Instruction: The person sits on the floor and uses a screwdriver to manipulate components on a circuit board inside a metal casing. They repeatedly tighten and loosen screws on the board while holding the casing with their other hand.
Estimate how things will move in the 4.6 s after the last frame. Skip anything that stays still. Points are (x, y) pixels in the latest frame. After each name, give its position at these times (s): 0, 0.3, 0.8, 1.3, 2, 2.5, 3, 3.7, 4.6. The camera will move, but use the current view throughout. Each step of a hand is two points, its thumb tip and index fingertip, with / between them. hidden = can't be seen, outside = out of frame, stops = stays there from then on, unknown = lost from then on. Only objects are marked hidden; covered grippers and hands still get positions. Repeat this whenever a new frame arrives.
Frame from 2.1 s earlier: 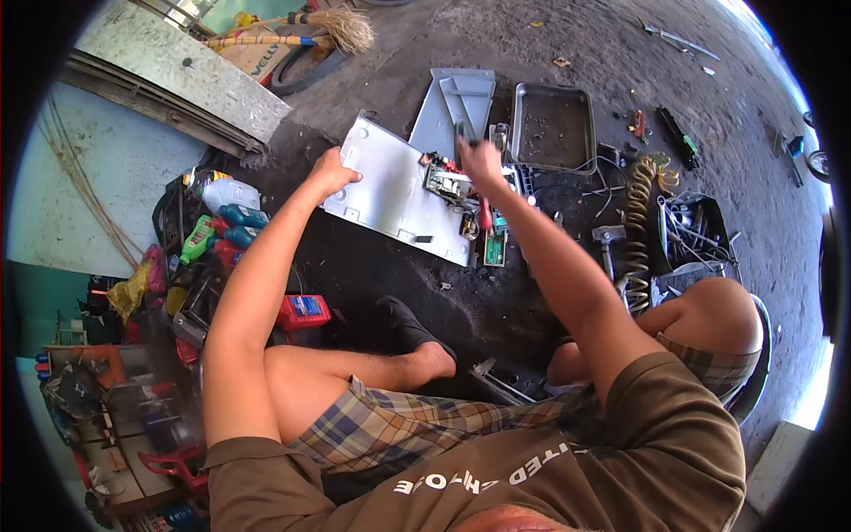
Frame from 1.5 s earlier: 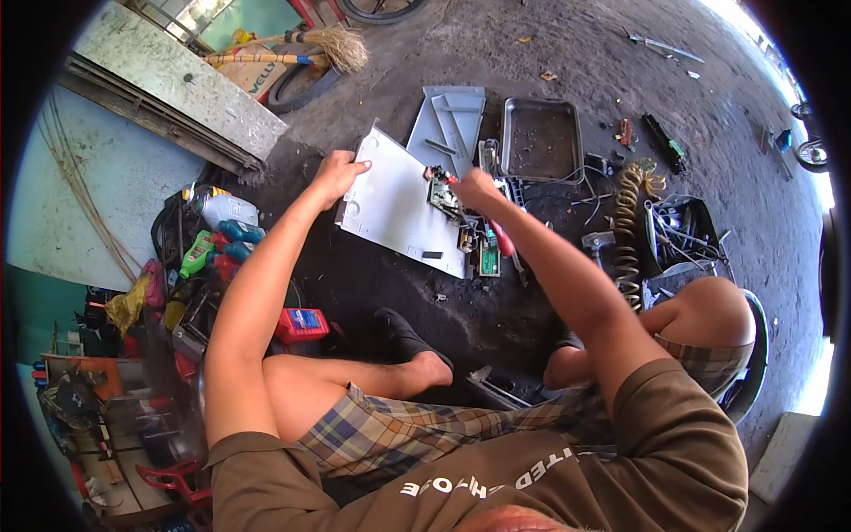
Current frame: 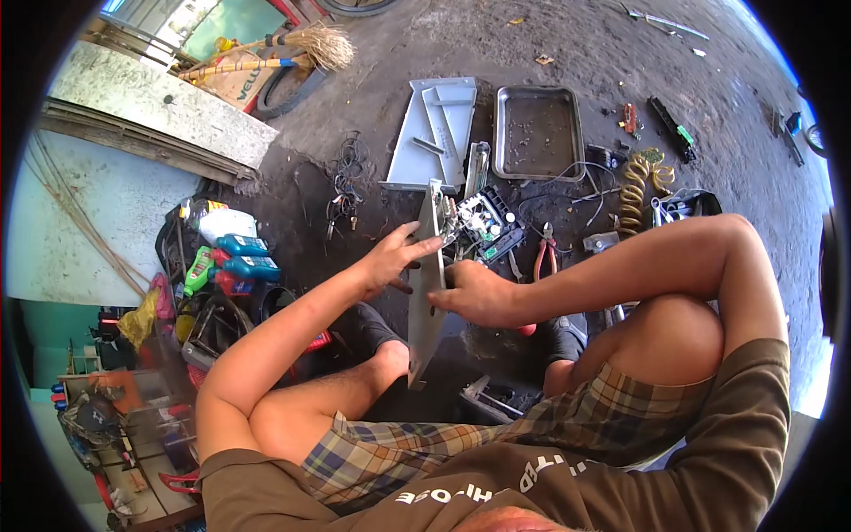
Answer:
grey metal casing with circuit boards: (427, 279) (408, 269) (428, 285) (474, 266) (480, 258) (472, 266) (472, 261) (481, 212) (493, 198)
red-handled screwdriver: (523, 327) (502, 318) (501, 299) hidden hidden hidden hidden (556, 289) (564, 269)
left hand: (436, 238)/(423, 229) (420, 252)/(437, 224) (433, 243)/(417, 209) (398, 191)/(396, 184) (397, 224)/(384, 230) (402, 246)/(410, 251) (409, 256)/(412, 248) (439, 209)/(436, 182) (442, 189)/(445, 169)
right hand: (431, 296)/(442, 300) (374, 286)/(406, 302) (448, 221)/(444, 260) (513, 256)/(498, 251) (527, 233)/(513, 235) (523, 235)/(515, 239) (520, 228)/(511, 235) (522, 217)/(519, 230) (530, 222)/(529, 229)

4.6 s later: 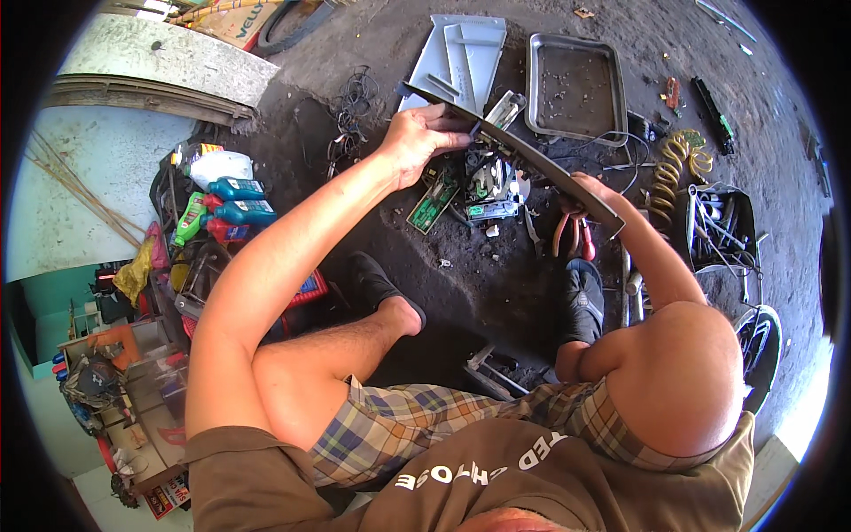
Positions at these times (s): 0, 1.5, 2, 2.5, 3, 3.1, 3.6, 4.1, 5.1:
grey metal casing with circuit boards: (521, 152) (512, 159) (485, 203) (437, 242) (439, 252) (442, 250) (439, 254) (424, 228) (439, 131)
red-handled screwdriver: (586, 239) (589, 237) (557, 249) (513, 266) hidden hidden hidden hidden (542, 294)
left hand: (466, 137)/(470, 113) (434, 111)/(444, 123) (405, 171)/(425, 205) (406, 150)/(420, 167) (410, 182)/(420, 183) (416, 178)/(425, 182) (412, 182)/(419, 183) (386, 175)/(396, 163) (371, 140)/(351, 82)
right hand: (557, 183)/(554, 190) (552, 166)/(553, 184) (524, 189)/(524, 175) (447, 287)/(443, 249) (456, 227)/(476, 211) (442, 219)/(466, 186) (434, 243)/(453, 229) (511, 174)/(533, 162) (493, 242)/(489, 255)

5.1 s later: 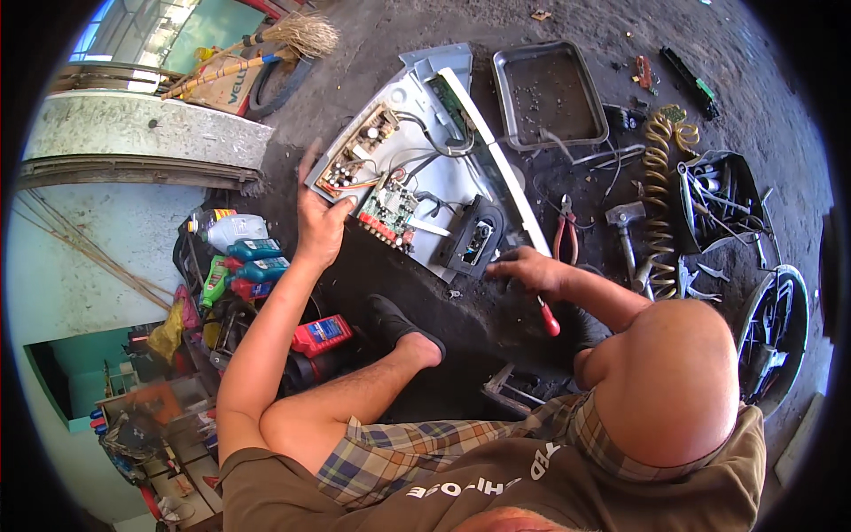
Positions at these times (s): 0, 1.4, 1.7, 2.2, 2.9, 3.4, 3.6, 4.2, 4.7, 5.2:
grey metal casing with circuit boards: (412, 176) (401, 184) (418, 183) (409, 188) (412, 188) (410, 190) (409, 192) (411, 195) (423, 192) (424, 187)
red-handled screwdriver: (545, 310) (554, 171) (427, 166) (401, 169) (394, 176) (395, 173) (394, 174) (373, 174) (402, 154) (405, 157)
left hand: (352, 197)/(325, 146) (362, 162)/(345, 137) (384, 145)/(372, 134) (376, 147)/(369, 140) (377, 144)/(369, 141) (374, 148)/(366, 144) (372, 151)/(365, 146) (373, 157)/(365, 154) (389, 165)/(374, 151) (381, 166)/(369, 148)
right hand: (488, 269)/(489, 281) (556, 202)/(561, 187) (442, 174)/(444, 151) (412, 179)/(407, 162) (403, 183)/(406, 174) (402, 180)/(403, 167) (400, 181)/(403, 170) (418, 192)/(377, 173) (399, 149)/(401, 148) (402, 150)/(408, 145)

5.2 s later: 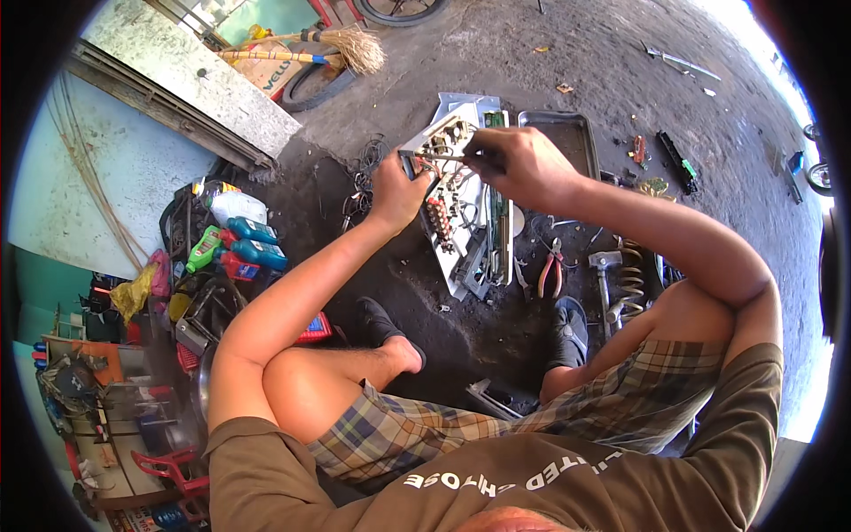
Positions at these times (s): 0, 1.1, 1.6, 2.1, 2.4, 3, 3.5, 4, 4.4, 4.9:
red-handled screwdriver: (469, 160) (476, 152) (476, 151) (472, 149) (470, 147) (472, 147) (472, 158) (471, 161) (510, 178) (516, 184)
left hand: (427, 171)/(420, 154) (429, 170)/(412, 135) (429, 170)/(415, 138) (422, 171)/(407, 140) (420, 171)/(406, 141) (421, 168)/(405, 139) (407, 160)/(408, 138) (423, 157)/(423, 133) (427, 164)/(431, 138) (425, 162)/(430, 138)
right hand: (472, 153)/(471, 153) (480, 153)/(481, 153) (484, 143)/(479, 147) (475, 149)/(478, 144) (468, 148)/(474, 146) (478, 143)/(478, 141) (478, 154)/(475, 147) (475, 167)/(456, 148) (470, 173)/(442, 159) (469, 171)/(437, 152)

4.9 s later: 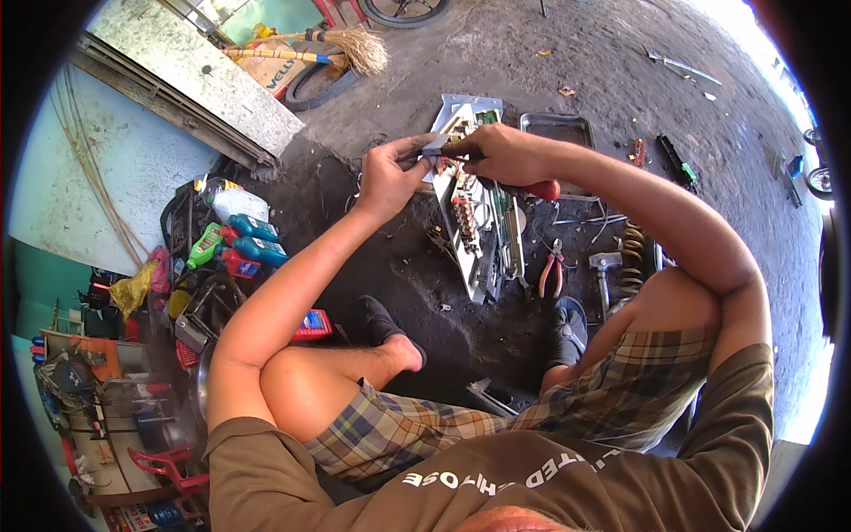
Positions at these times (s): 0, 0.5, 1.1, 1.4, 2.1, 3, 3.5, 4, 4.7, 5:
red-handled screwdriver: (519, 184) (520, 184) (517, 188) (524, 198) (467, 146) (470, 135) (473, 136) (477, 146) stops
left hand: (429, 160)/(434, 137) (431, 160)/(435, 137) (430, 160)/(433, 137) (422, 163)/(425, 141) (431, 155)/(437, 131) (435, 148)/(440, 125) (434, 144)/(440, 123) (438, 147)/(436, 128) (431, 148)/(432, 127) (428, 153)/(430, 128)
right hand: (472, 170)/(441, 151) (475, 167)/(445, 148) (475, 165)/(450, 145) (467, 160)/(453, 140) (443, 152)/(450, 142) (446, 144)/(458, 135) (447, 141)/(463, 131) (449, 141)/(461, 138) stops

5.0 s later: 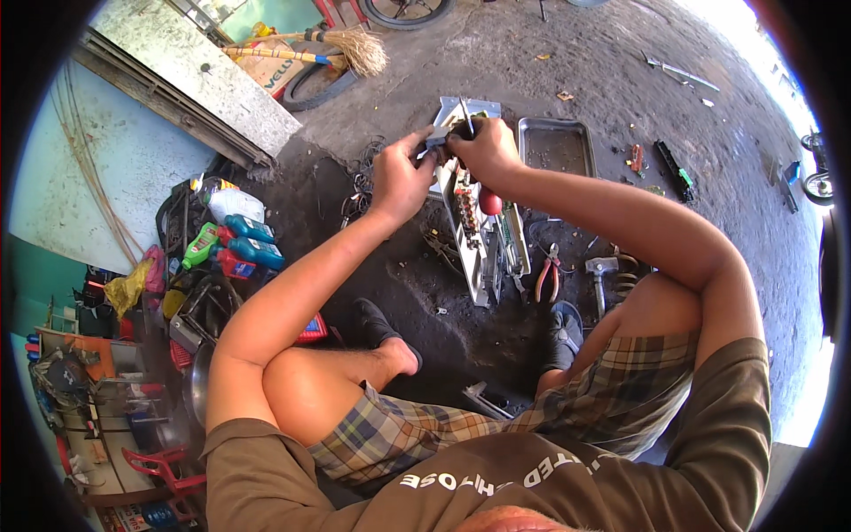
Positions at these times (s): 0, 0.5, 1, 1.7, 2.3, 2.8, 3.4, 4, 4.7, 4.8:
grey metal casing with circuit boards: (472, 206) (470, 206) (468, 203) (453, 194) (442, 199) stops
red-handled screwdriver: (476, 152) (518, 192) (539, 198) (560, 216) (454, 194) (455, 188) (457, 186) (460, 179) (461, 171) (467, 169)
left hand: (428, 156)/(431, 132) (427, 159)/(430, 135) (424, 156)/(424, 134) (413, 170)/(404, 134) (411, 175)/(394, 138) (411, 177)/(400, 142) (416, 172)/(402, 140) stops
right hand: (448, 140)/(456, 143) (475, 143)/(476, 148) (494, 141)/(497, 155) (527, 169)/(530, 185) (460, 199)/(454, 192) (459, 194)/(456, 184) (461, 194)/(454, 181) (461, 181)/(460, 164) (469, 170)/(470, 165) (473, 174)/(474, 168)

